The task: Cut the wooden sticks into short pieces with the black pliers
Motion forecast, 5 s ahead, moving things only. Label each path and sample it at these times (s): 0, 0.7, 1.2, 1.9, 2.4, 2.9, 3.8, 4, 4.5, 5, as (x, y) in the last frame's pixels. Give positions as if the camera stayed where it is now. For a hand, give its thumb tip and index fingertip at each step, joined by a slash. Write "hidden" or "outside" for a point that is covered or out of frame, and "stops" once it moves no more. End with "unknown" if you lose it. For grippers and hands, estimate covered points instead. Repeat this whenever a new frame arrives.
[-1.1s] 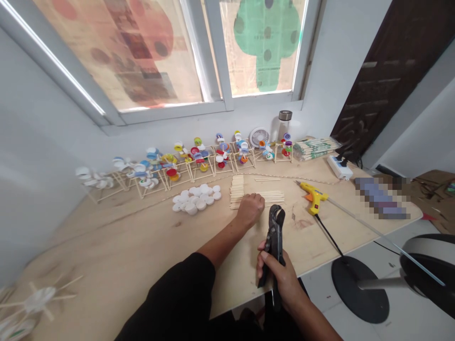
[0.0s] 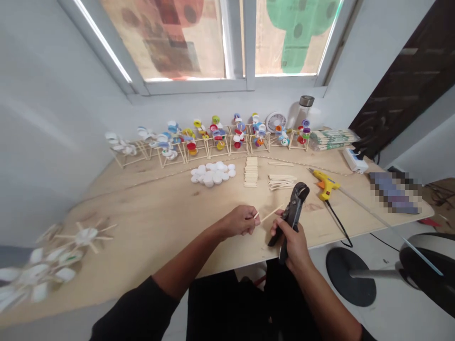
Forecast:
black pliers: (291, 214) (283, 215) (282, 216) (283, 217) (276, 228) (260, 238) (258, 238) (257, 237) (254, 229) (253, 225)
thin wooden stick: (267, 217) (263, 231) (263, 228) (264, 229) (251, 209) (251, 209) (252, 217) (251, 216) (249, 209) (249, 204)
left hand: (263, 223)/(257, 226) (259, 230)/(259, 239) (264, 228)/(266, 244) (266, 230)/(265, 248) (246, 219)/(241, 234) (242, 217)/(233, 234) (242, 222)/(233, 236) (242, 221)/(232, 234) (242, 214)/(233, 224) (242, 210)/(234, 216)
right hand: (277, 217)/(277, 214) (268, 221)/(271, 223) (266, 222)/(269, 228) (268, 223)/(269, 228) (262, 239)/(263, 232) (250, 256)/(249, 249) (249, 254)/(249, 248) (249, 252)/(249, 250) (247, 243)/(248, 245) (246, 238)/(246, 240)

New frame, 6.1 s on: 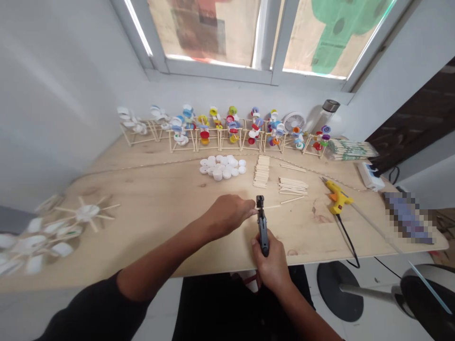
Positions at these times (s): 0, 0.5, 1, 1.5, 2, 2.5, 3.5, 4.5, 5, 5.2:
black pliers: (262, 229) (265, 232) (265, 231) (264, 232) (263, 247) (265, 238) (261, 234) (259, 231) (262, 240) (263, 232)
left hand: (256, 213)/(247, 217) (251, 209)/(252, 213) (256, 218)/(257, 218) (255, 218)/(257, 214) (251, 218)/(253, 216) (254, 222)/(253, 225) (253, 215)/(249, 224) (248, 215)/(250, 212) (251, 214)/(251, 212) (250, 216)/(253, 217)
right hand: (254, 241)/(255, 245) (256, 247)/(257, 248) (256, 247)/(256, 247) (256, 248)/(256, 246) (249, 257)/(248, 255) (255, 257)/(254, 251) (255, 246)/(256, 249) (254, 246)/(253, 245) (250, 248)/(248, 251) (253, 248)/(253, 245)

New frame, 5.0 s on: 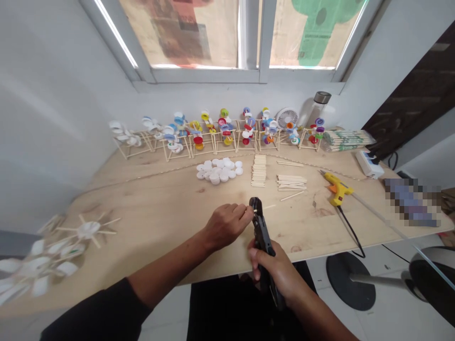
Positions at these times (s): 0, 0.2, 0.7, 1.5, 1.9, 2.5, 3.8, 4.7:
black pliers: (262, 240) (263, 232) (263, 232) (259, 227) (260, 233) stops
left hand: (249, 215)/(250, 213) (248, 216)/(252, 217) (251, 215)/(248, 223) (246, 213)/(249, 209) (249, 217)/(249, 222) (249, 215)/(244, 225) (249, 214)/(250, 225) (247, 218)/(245, 225)
right hand: (251, 249)/(250, 252) (255, 249)/(254, 245) (259, 248)/(258, 243) (256, 242)/(257, 244) stops

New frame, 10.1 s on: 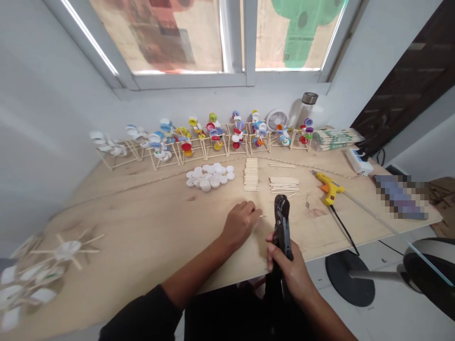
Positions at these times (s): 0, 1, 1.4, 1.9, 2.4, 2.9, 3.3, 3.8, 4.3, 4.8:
black pliers: (282, 233) (301, 234) (310, 241) (303, 251) (306, 258) (314, 255) (322, 242) (297, 273) (291, 286) (299, 268)
thin wooden stick: (260, 216) (265, 198) hidden hidden hidden hidden hidden hidden hidden hidden
thin wooden stick: (290, 195) (290, 195) (290, 195) (290, 195) (290, 195) (287, 203) (287, 243) (268, 284) (259, 291) (267, 281)
left hand: (259, 216)/(258, 217) (265, 201)/(264, 200) (278, 205)/(280, 199) (256, 204)/(255, 199) (253, 201)/(253, 197) (280, 211)/(278, 206) (281, 257)/(277, 258) (269, 321)/(262, 319) (258, 314)/(265, 313) (266, 298)/(272, 314)
right hand: (269, 244)/(267, 240) (288, 244)/(284, 240) (296, 249)/(291, 243) (290, 260)/(285, 250) (291, 266)/(287, 258) (298, 265)/(293, 255) (302, 251)/(301, 237) (270, 292)/(274, 274) (262, 308)/(267, 291) (272, 285)/(275, 274)

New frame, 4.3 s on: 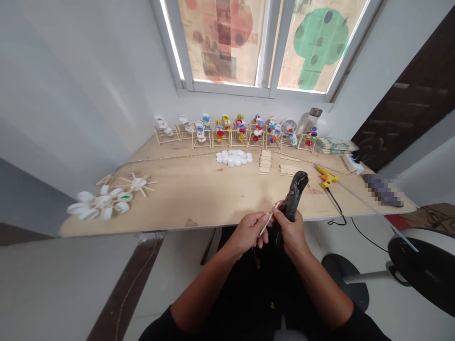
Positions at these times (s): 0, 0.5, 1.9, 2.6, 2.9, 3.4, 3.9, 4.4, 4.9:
black pliers: (292, 199) (298, 198) (299, 195) (288, 202) (278, 207) (274, 206) stops
thin wooden stick: (269, 220) (274, 217) (277, 213) (269, 186) (270, 185) (274, 190) stops
left hand: (270, 216)/(273, 226) (275, 213)/(278, 227) (277, 211)/(280, 222) (267, 191)/(267, 202) stops
right hand: (274, 208)/(277, 206) (280, 205)/(281, 204) (283, 202)/(284, 201) (277, 209)/(276, 206) (271, 220)/(269, 214) (272, 218)/(269, 211) (272, 215)/(271, 210) (272, 215)/(270, 208) (270, 215)/(272, 216)

